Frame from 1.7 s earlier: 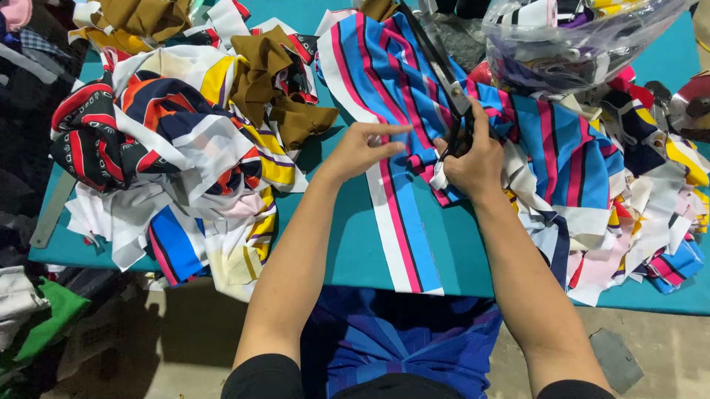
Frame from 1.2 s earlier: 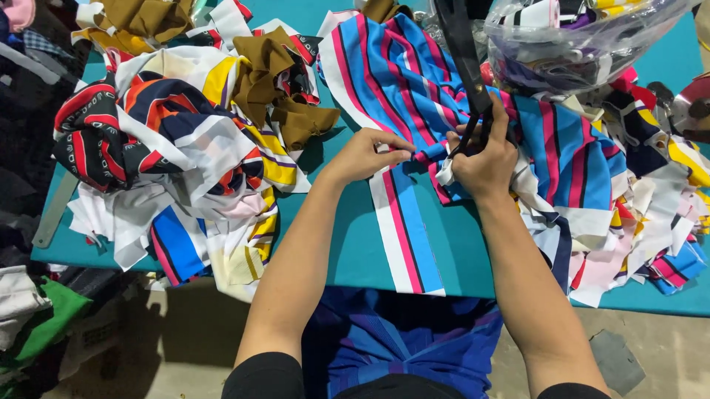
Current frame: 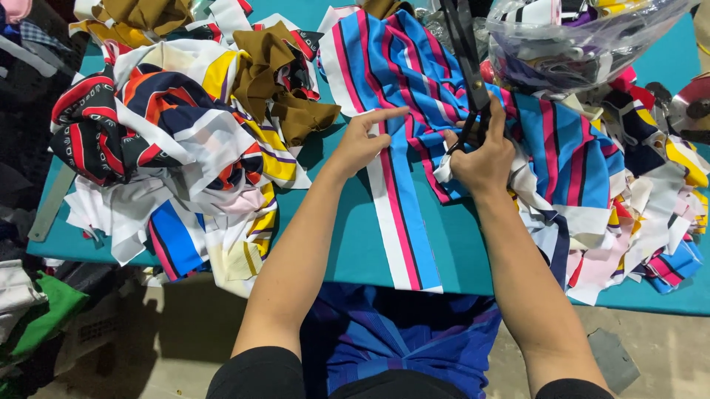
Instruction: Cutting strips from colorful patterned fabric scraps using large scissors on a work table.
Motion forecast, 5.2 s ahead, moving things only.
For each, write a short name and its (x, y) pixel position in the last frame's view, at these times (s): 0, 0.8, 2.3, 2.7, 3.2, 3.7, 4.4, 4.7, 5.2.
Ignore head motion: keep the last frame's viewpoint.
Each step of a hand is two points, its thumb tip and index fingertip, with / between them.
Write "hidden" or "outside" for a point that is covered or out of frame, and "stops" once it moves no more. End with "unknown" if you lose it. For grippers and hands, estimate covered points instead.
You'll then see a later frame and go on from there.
large black scissors: (475, 89) (441, 126) (409, 146) (402, 144) stops
left hand: (383, 138)/(410, 104) (384, 117)/(374, 79) (377, 108)/(354, 65) (377, 105)/(354, 63) (379, 107)/(357, 63) (379, 107)/(357, 62) (383, 112)/(357, 62) stops
right hand: (449, 133)/(489, 95) (453, 173)/(443, 126) (442, 181)/(404, 164) (428, 186)/(397, 166) (425, 188)/(398, 168) (411, 189)/(394, 169) (406, 190)/(395, 171) (406, 188)/(394, 171) (401, 193)/(394, 171)

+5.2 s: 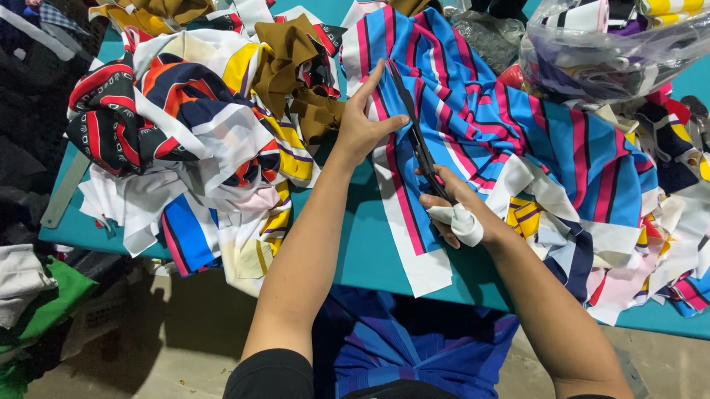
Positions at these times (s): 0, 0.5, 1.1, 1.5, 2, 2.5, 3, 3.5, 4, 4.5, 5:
left hand: (408, 117)/(383, 61) (394, 101)/(377, 61) (407, 110)/(384, 62) (406, 110)/(382, 62) (406, 111)/(381, 62) (393, 94)/(381, 62) (402, 107)/(380, 61) (407, 111)/(382, 61) (411, 115)/(387, 66) (414, 117)/(389, 66) (416, 121)/(391, 67)

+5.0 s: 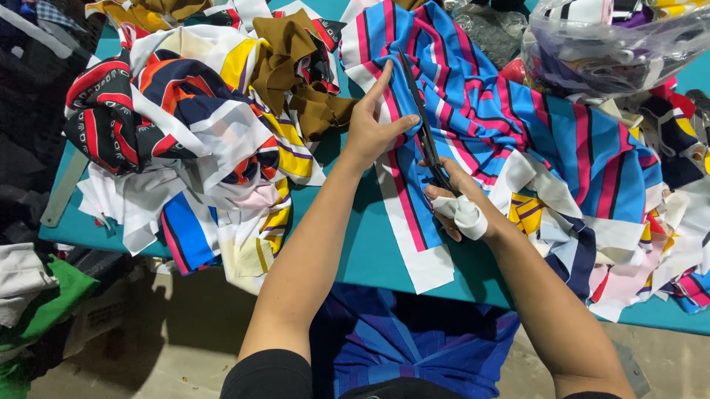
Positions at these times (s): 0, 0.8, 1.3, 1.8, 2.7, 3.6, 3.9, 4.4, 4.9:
large black scissors: (427, 135) (427, 136) (484, 160) (467, 109) (452, 110) (490, 97) (495, 103) (466, 106) (527, 92)
blue and pink striped fabric: (475, 110) (475, 109) (475, 115) (479, 110) (486, 100) (485, 98) (477, 101) (489, 104) (484, 104)
left hand: (417, 117)/(391, 62) (418, 118)/(392, 64) (358, 80)/(365, 67) (371, 83)/(377, 70) (393, 102)/(398, 80) (396, 113)/(412, 97) (404, 149)/(411, 147) (386, 104)/(366, 70) (390, 85)/(381, 66)
right hand: (425, 188)/(418, 167) (428, 187)/(418, 166) (495, 206)/(484, 157) (449, 157)/(480, 113) (448, 156)/(467, 104) (471, 150)/(503, 96) (460, 143)/(508, 99) (458, 155)/(477, 107) (486, 136)/(546, 98)

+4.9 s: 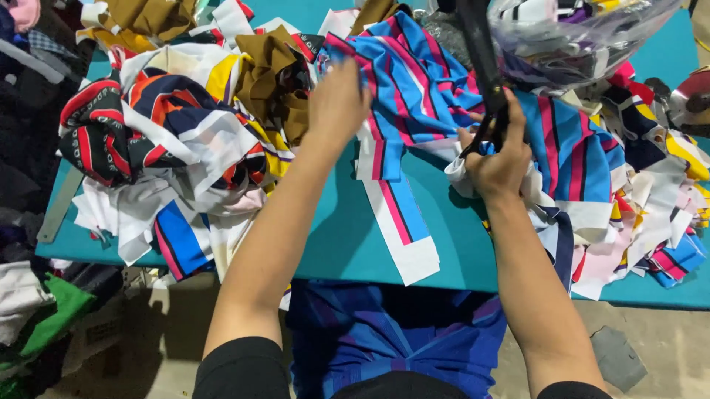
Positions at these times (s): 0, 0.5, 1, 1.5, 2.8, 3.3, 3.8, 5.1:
large black scissors: (491, 89) (492, 95) (445, 103) (453, 96) (457, 95) (462, 93) (449, 127) (409, 144)
left hand: (368, 90)/(359, 74) (390, 226)/(393, 225) (381, 149)/(363, 150) (394, 118)/(367, 87) (392, 137)/(420, 113) (393, 138)/(414, 116) (392, 126)/(399, 97) (383, 112)/(363, 66)
right hand: (460, 132)/(507, 93) (464, 126)/(511, 91) (432, 149)/(457, 106) (437, 140)/(467, 99) (438, 139)/(470, 98) (444, 135)/(479, 96) (458, 163)/(442, 143) (433, 190)/(410, 168)

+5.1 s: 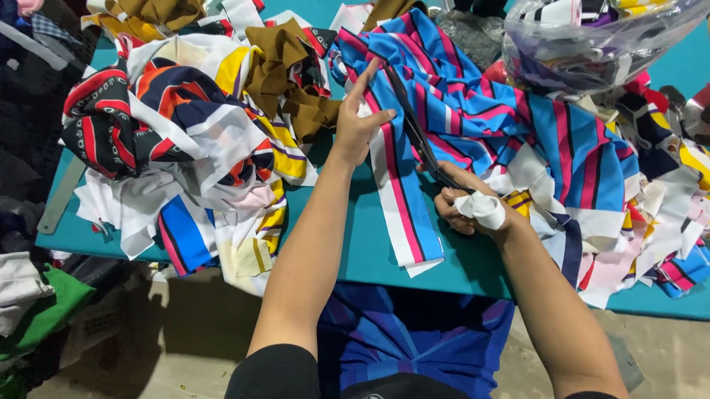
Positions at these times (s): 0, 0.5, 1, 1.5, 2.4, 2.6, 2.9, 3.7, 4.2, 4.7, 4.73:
large black scissors: (422, 144) (420, 146) (421, 145) (421, 145) (421, 145) (423, 145) (423, 145) (425, 146) (425, 147) (454, 151) (455, 153)
left hand: (396, 110)/(377, 62) (401, 112)/(380, 62) (407, 116)/(383, 64) (405, 117)/(381, 63) (407, 121)/(382, 65) (409, 122)/(382, 65) (409, 121)/(381, 66) (411, 125)/(384, 65) (411, 126)/(384, 66) (374, 91)/(375, 74) (374, 91)/(375, 74)
right hand: (445, 192)/(421, 169) (460, 193)/(425, 168) (458, 194)/(425, 165) (445, 193)/(427, 167) (440, 192)/(427, 164) (440, 192)/(427, 163) (437, 192)/(431, 164) (438, 192)/(427, 164) (435, 196)/(428, 163) (452, 209)/(452, 158) (454, 208)/(453, 157)

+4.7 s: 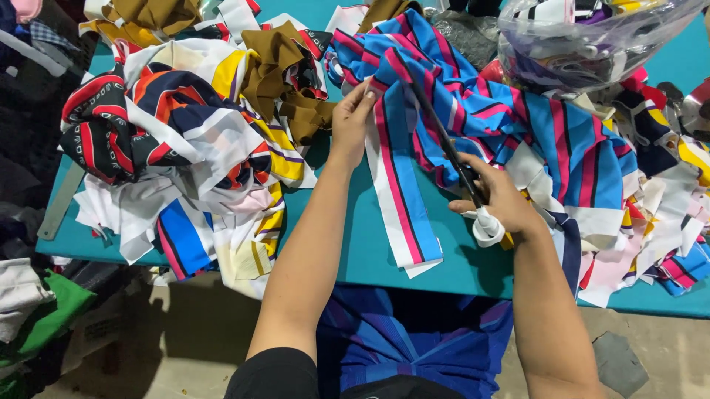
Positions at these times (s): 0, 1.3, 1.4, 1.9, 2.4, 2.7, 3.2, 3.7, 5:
large black scissors: (451, 152) (489, 114) (470, 113) (452, 96) (466, 112) (490, 94) (472, 89) (481, 91) (448, 100)
blue and pink striped fabric: (472, 115) (468, 115) (463, 116) (460, 115) (462, 112) (456, 113) (450, 114) (456, 119) (476, 116)
left hand: (369, 91)/(371, 74) (358, 89)/(368, 78) (358, 92)/(368, 79) (367, 103)/(378, 77) (373, 111)/(382, 78) (404, 140)/(422, 131) (423, 184)/(440, 179) (361, 111)/(340, 80) (361, 103)/(364, 98)
right hand: (451, 206)/(449, 156) (466, 182)/(492, 116) (464, 180)/(482, 126) (440, 157)/(465, 101) (452, 165)/(475, 116) (454, 141)/(502, 91) (450, 142)/(485, 93) (459, 142)/(497, 94) (443, 150)/(467, 97)

